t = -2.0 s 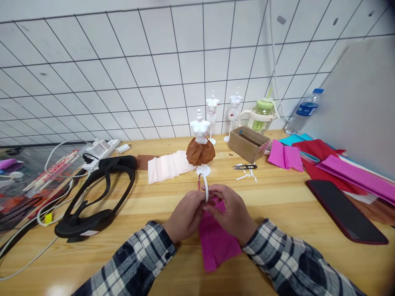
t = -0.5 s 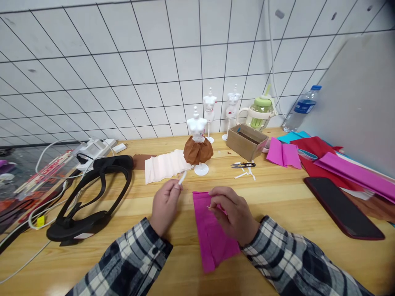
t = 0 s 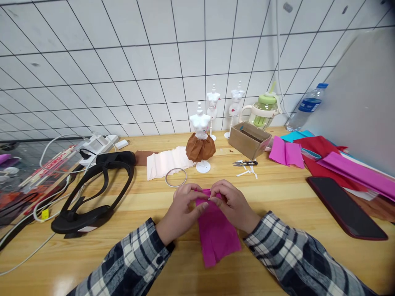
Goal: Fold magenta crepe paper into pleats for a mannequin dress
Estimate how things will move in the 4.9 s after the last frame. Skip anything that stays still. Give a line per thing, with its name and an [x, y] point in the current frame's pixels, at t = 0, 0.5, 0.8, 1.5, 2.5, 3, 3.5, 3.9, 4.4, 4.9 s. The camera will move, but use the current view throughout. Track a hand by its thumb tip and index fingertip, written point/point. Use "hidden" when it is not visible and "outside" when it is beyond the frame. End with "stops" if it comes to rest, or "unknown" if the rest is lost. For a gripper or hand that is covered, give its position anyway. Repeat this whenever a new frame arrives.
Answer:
left hand: [207, 202]/[210, 197] [207, 202]/[210, 204] [206, 200]/[214, 198] [207, 204]/[213, 202] [208, 203]/[209, 203] [203, 201]/[203, 206] [203, 199]/[207, 202] [205, 203]/[207, 206] [209, 205]/[213, 205] [206, 207]/[211, 209]
right hand: [212, 197]/[212, 200] [212, 196]/[213, 195] [212, 200]/[209, 197] [213, 201]/[211, 203] [211, 201]/[208, 202] [209, 204]/[203, 202] [210, 203]/[204, 199] [211, 203]/[208, 203] [220, 190]/[224, 192] [244, 173]/[234, 169]

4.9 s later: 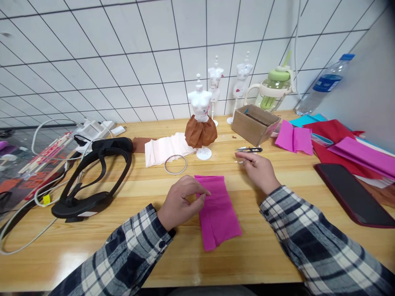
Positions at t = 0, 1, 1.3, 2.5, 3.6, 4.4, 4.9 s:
magenta crepe paper strip: [218, 211] [218, 211] [218, 211] [218, 211] [217, 211] [210, 225] [208, 229]
left hand: [205, 194]/[210, 196] [208, 197]/[212, 198] [206, 192]/[210, 192] [210, 197]/[212, 190] [205, 190]/[209, 181] [208, 191]/[208, 191] [209, 192]/[210, 194]
right hand: [246, 159]/[236, 155] [213, 194]/[213, 196] [216, 187]/[215, 190] [218, 181]/[216, 178] [226, 177]/[227, 151] [217, 190]/[211, 164] [216, 191]/[207, 172]

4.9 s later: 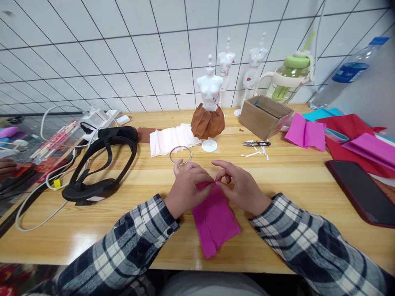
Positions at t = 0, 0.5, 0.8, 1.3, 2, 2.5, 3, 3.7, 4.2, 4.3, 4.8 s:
magenta crepe paper strip: [215, 218] [216, 218] [219, 210] [219, 206] [221, 209] [223, 209] [223, 209] [217, 159] [213, 165] stops
left hand: [213, 184]/[214, 186] [214, 184]/[213, 185] [210, 181]/[212, 173] [203, 177]/[205, 177] [204, 178]/[207, 181] [203, 182]/[207, 185] [204, 185]/[208, 184] [206, 186]/[208, 167] [206, 182]/[205, 181] [208, 184]/[207, 179] [208, 185]/[205, 183]
right hand: [221, 183]/[212, 164] [221, 182]/[213, 169] [227, 174]/[221, 161] [226, 175]/[220, 165] [231, 175]/[216, 167] [231, 178]/[216, 166] [224, 177]/[223, 177] [223, 177]/[221, 178] [223, 186]/[218, 177] [222, 184]/[218, 181] [223, 182]/[220, 183]

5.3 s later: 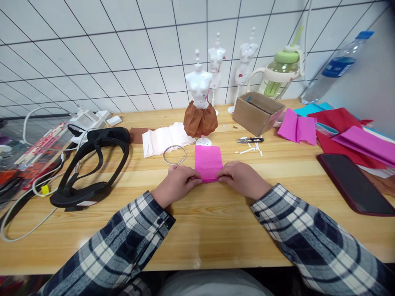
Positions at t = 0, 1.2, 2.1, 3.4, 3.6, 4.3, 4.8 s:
magenta crepe paper strip: [209, 163] [212, 164] [205, 162] [209, 199] [210, 200] stops
left hand: [202, 181]/[200, 182] [202, 176]/[199, 173] [204, 179]/[205, 175] [197, 177]/[200, 178] stops

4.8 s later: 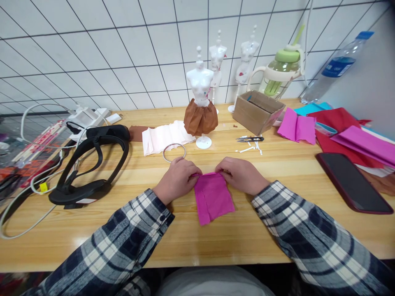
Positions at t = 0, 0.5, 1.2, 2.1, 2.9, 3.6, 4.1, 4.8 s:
thin white tape roll: [175, 153] [175, 153] [175, 153] [174, 153] [201, 167] [199, 169] [201, 176] [168, 151]
left hand: [197, 176]/[201, 177] [196, 181]/[200, 182] [196, 180]/[202, 181] [173, 163]/[173, 162] [205, 185]/[213, 177] [206, 183]/[211, 180] [202, 183]/[203, 189] [197, 170]/[200, 169]
right hand: [222, 172]/[218, 173] [227, 176]/[219, 180] [232, 168]/[223, 166] [229, 168]/[220, 169] [210, 178]/[210, 162] [212, 176]/[212, 169] [213, 180]/[211, 185] [213, 173]/[215, 178]

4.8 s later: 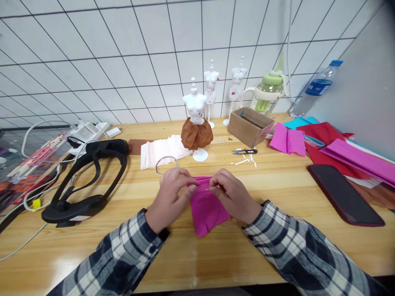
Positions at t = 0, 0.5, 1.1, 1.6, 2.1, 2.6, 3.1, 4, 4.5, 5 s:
left hand: [194, 184]/[197, 183] [206, 194]/[206, 197] [204, 192]/[215, 184] [206, 193]/[207, 192] [199, 188]/[202, 191] [203, 192]/[203, 197] [205, 193]/[206, 194] [203, 191]/[204, 193] [201, 191]/[205, 192] [204, 194]/[205, 199]
right hand: [210, 187]/[212, 192] [212, 186]/[214, 186] [214, 186]/[210, 185] [209, 191]/[206, 193] [206, 196]/[198, 191] [207, 193]/[204, 193] [207, 193]/[204, 193] [221, 174]/[224, 178] [207, 194]/[203, 190] [209, 195]/[208, 196]

